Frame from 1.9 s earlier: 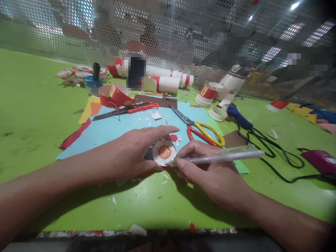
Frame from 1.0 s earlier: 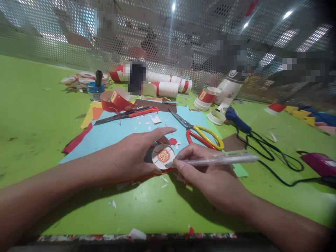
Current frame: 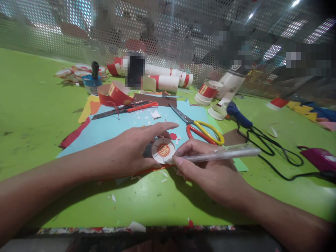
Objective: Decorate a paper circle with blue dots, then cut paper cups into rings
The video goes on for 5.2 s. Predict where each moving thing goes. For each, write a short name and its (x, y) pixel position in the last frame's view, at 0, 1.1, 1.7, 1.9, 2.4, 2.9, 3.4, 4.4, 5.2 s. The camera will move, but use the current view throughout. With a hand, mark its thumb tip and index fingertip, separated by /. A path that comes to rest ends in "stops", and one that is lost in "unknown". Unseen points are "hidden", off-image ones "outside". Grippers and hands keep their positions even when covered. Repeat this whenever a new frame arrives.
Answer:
white paper circle with orange emblem: (163, 150) (164, 151) (169, 155) (170, 152) (169, 146) (163, 151) stops
translucent white pen: (213, 157) (219, 151) (215, 154) (217, 151) (220, 151) (225, 144) (213, 149) stops
left hand: (166, 163)/(176, 127) (169, 162)/(177, 128) (167, 168)/(182, 123) (170, 163)/(181, 123) (173, 160)/(180, 120) (162, 163)/(178, 127) (165, 161)/(176, 128) (165, 162)/(178, 130) (165, 163)/(180, 131)
right hand: (174, 160)/(176, 166) (179, 149)/(180, 156) (177, 148)/(178, 141) (179, 145)/(181, 138) (183, 137)/(185, 133) (186, 142)/(183, 153) (177, 151)/(181, 158) (178, 154)/(182, 160) (180, 151)/(183, 158)

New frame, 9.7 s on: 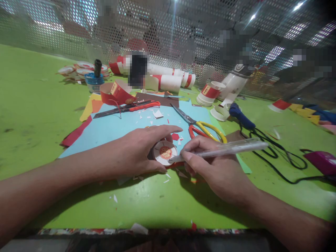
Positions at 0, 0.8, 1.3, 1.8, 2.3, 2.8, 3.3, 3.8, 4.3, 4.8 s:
left hand: (167, 166)/(179, 132) (167, 168)/(178, 132) (166, 167)/(178, 132) (166, 166)/(180, 132) (166, 166)/(181, 134) (167, 164)/(184, 136) (168, 163)/(185, 137) (168, 163)/(184, 136) (169, 164)/(184, 137) (166, 163)/(185, 138)
right hand: (180, 155)/(183, 160) (181, 155)/(183, 162) (181, 155)/(183, 163) (181, 155)/(183, 162) (180, 156)/(183, 164) (181, 157)/(184, 163) (181, 155)/(184, 162) (181, 160)/(183, 166) (180, 155)/(183, 163) (181, 161)/(183, 167)

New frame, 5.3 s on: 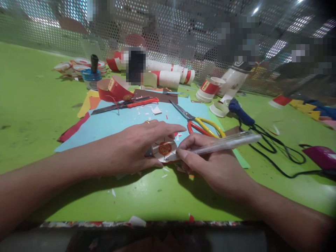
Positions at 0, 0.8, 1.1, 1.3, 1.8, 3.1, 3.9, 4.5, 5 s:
white paper circle with orange emblem: (165, 150) (165, 150) (164, 150) (165, 150) (164, 149) (163, 124) (162, 120) (162, 117) (161, 119)
translucent white pen: (213, 148) (214, 147) (213, 148) (212, 148) (252, 128) (207, 120) (218, 110) (218, 122) (218, 120)
left hand: (166, 157)/(184, 133) (167, 158)/(184, 133) (166, 159)/(183, 134) (168, 160)/(187, 135) (163, 157)/(185, 130) (162, 136)/(178, 83) (162, 132)/(170, 69) (164, 131)/(164, 61) (168, 135)/(169, 69)
right hand: (179, 153)/(180, 158) (179, 152)/(180, 157) (178, 155)/(180, 162) (178, 156)/(181, 162) (212, 115)/(199, 122) (174, 115)/(176, 111) (188, 99)/(183, 105) (175, 121)/(179, 105) (175, 121)/(181, 106)

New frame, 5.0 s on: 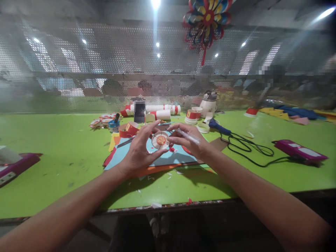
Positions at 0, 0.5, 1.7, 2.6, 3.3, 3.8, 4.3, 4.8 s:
translucent white pen: (187, 136) (186, 133) (184, 134) (185, 133) (185, 133) (184, 134) (183, 133) (195, 123)
left hand: (167, 149)/(160, 121) (167, 149)/(161, 121) (165, 146)/(159, 121) (163, 148)/(161, 122) (165, 148)/(163, 123) (166, 148)/(164, 123) (165, 149)/(164, 133) (165, 151)/(162, 138)
right hand: (167, 140)/(169, 132) (169, 135)/(170, 132) (167, 138)/(169, 131) (169, 139)/(169, 131) (169, 139)/(169, 131) (169, 139)/(169, 131) (168, 139)/(168, 131) (180, 124)/(180, 121)

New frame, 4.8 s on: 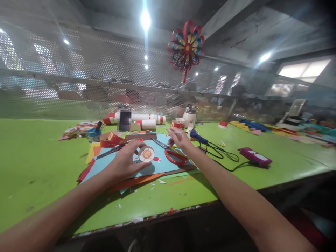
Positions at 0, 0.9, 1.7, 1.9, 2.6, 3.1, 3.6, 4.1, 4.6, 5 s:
white paper circle with orange emblem: (146, 154) (149, 159) (152, 163) (153, 168) (155, 167) (153, 171) (150, 168) stops
small jar of blue paint: (94, 136) (94, 136) (94, 136) (93, 136) (97, 128) (154, 144) (158, 147) stops
black paint applicator with blue tip: (98, 127) (98, 127) (98, 127) (96, 126) (103, 119) (132, 128) (164, 138) (165, 139) (166, 134) (166, 135)
left hand: (149, 161)/(146, 147) (148, 164)/(149, 152) (150, 172)/(151, 160) (153, 174)/(151, 165) (153, 173)/(152, 162) (152, 177)/(154, 165) (149, 173)/(150, 164) (149, 171)/(150, 163) (152, 171)/(151, 159) (149, 150)/(148, 144)
right hand: (164, 134)/(164, 131) (167, 141)/(166, 137) (103, 126)/(103, 122) (91, 127)/(91, 123) (80, 118)/(82, 115) (154, 148)/(147, 136) (158, 128)/(159, 126) (166, 145)/(161, 138) (164, 128)/(167, 133) (163, 134)/(164, 134)

